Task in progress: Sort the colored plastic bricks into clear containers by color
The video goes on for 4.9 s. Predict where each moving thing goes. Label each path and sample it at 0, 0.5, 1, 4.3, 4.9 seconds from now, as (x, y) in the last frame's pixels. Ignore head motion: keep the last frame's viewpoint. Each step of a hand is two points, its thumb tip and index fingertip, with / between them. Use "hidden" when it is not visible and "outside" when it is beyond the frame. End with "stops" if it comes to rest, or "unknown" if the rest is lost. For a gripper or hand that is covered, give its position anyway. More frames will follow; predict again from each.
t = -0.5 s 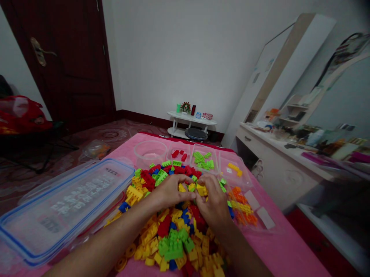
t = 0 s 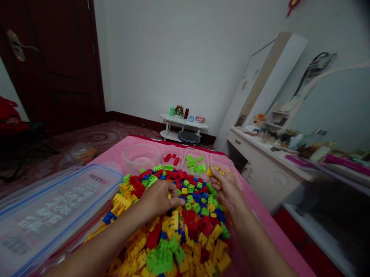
small yellow bricks: (210, 172) (214, 174) (218, 175) hidden hidden
green studded brick: hidden (170, 185) (176, 191) hidden hidden
left hand: (185, 200)/(175, 202) (168, 167)/(176, 174) (181, 176)/(188, 181) unknown

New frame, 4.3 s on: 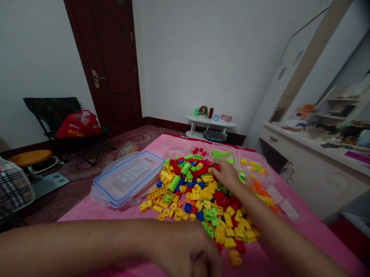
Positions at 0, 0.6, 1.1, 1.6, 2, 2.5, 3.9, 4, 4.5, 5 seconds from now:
handful of red bricks: hidden hidden hidden (208, 159) (212, 166) (201, 150) hidden hidden hidden hidden
right hand: (212, 168)/(210, 166) (205, 179)/(203, 176) (228, 166)/(225, 163) (228, 160)/(227, 157) (221, 161)/(220, 159) (232, 158)/(230, 158) (213, 177)/(207, 175) (212, 176)/(206, 173) (213, 173)/(209, 172) (211, 173)/(207, 173)

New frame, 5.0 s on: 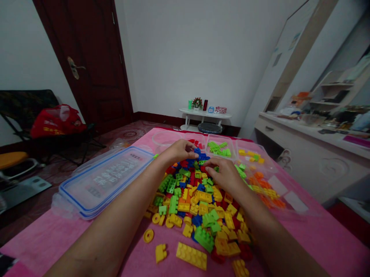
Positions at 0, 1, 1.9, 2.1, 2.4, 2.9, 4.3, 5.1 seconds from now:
handful of blue bricks: (197, 153) (197, 162) (159, 149) stops
left hand: (200, 157)/(199, 155) (199, 143)/(203, 143) (184, 154)/(186, 152) (181, 157)/(183, 156) (191, 153)/(190, 158) (189, 174)/(187, 168) (201, 155)/(204, 157) (207, 158)/(209, 153)
right hand: (208, 167)/(203, 167) (215, 152)/(214, 147) (219, 152)/(217, 150) (221, 151)/(218, 150) (211, 160)/(206, 158) (206, 185)/(206, 178) (215, 183)/(211, 183) (211, 163)/(208, 157)

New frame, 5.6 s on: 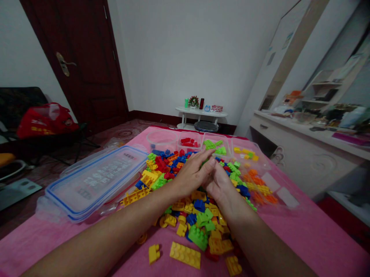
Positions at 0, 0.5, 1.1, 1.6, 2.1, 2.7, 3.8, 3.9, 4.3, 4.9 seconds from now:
handful of green bricks: (211, 146) (222, 134) hidden hidden hidden hidden hidden hidden hidden hidden
left hand: (215, 161)/(220, 152) (188, 136)/(196, 138) (194, 144)/(200, 146) (194, 145)/(199, 147) (195, 149)/(200, 148) (192, 146)/(197, 147) (176, 133)/(180, 132) (176, 134)/(180, 133) (186, 147)/(188, 150) (200, 191)/(201, 185)
right hand: (207, 153)/(202, 154) (224, 128)/(218, 128) (231, 163)/(230, 160) (236, 164)/(233, 165) (230, 166)/(228, 166) (226, 141)/(223, 131) (162, 189)/(158, 177) (169, 185)/(166, 178) (200, 165)/(199, 161) (211, 161)/(211, 163)

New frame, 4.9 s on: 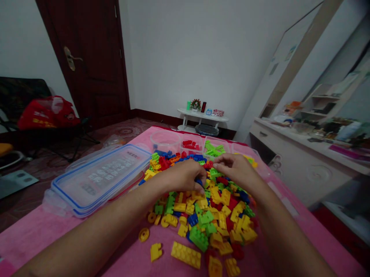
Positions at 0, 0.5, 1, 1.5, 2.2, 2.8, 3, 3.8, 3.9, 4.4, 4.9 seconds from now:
small blue bricks: hidden hidden hidden (201, 160) (175, 133) hidden hidden hidden hidden hidden hidden
small blue brick: hidden hidden hidden hidden hidden hidden hidden hidden hidden (186, 160) (171, 131)
left hand: (203, 193)/(204, 188) (188, 164)/(191, 167) (187, 178)/(193, 182) (201, 161)/(201, 160) (180, 127)/(181, 129) (178, 159)/(182, 160) (176, 168)/(182, 164) (184, 165)/(189, 163) (184, 165)/(188, 163) (188, 168)/(190, 166) (178, 129)/(179, 127)
right hand: (215, 165)/(213, 167) (208, 178)/(203, 178) (205, 190)/(196, 184) (209, 167)/(207, 161) (214, 158)/(211, 154) (207, 164)/(202, 163) (207, 165)/(202, 164) stops

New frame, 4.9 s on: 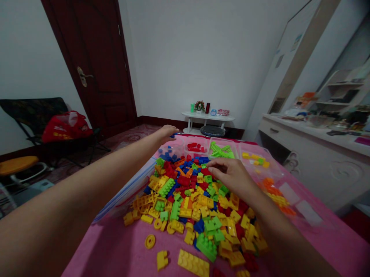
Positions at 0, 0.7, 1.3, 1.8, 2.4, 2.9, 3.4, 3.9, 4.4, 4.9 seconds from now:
long green brick: hidden hidden hidden hidden (222, 173) (211, 175) (224, 164) (213, 170) (229, 144) hidden
long flat yellow brick: (193, 263) (193, 263) (194, 242) (198, 243) stops
left hand: (180, 132)/(181, 131) (221, 254)/(225, 233) (222, 239)/(225, 222) (212, 172)/(213, 170) (201, 171)/(208, 166) (198, 182)/(203, 175) (207, 163)/(206, 164) (212, 155)/(209, 161) (200, 150)/(199, 157) (169, 125)/(171, 124)
right hand: (211, 168)/(206, 169) (218, 177)/(217, 180) (230, 157)/(230, 160) (226, 164)/(224, 164) (226, 175)/(219, 167) (210, 177)/(207, 170) (222, 158)/(218, 156) (212, 156)/(208, 158) (228, 132)/(223, 140) (166, 170)/(163, 162)

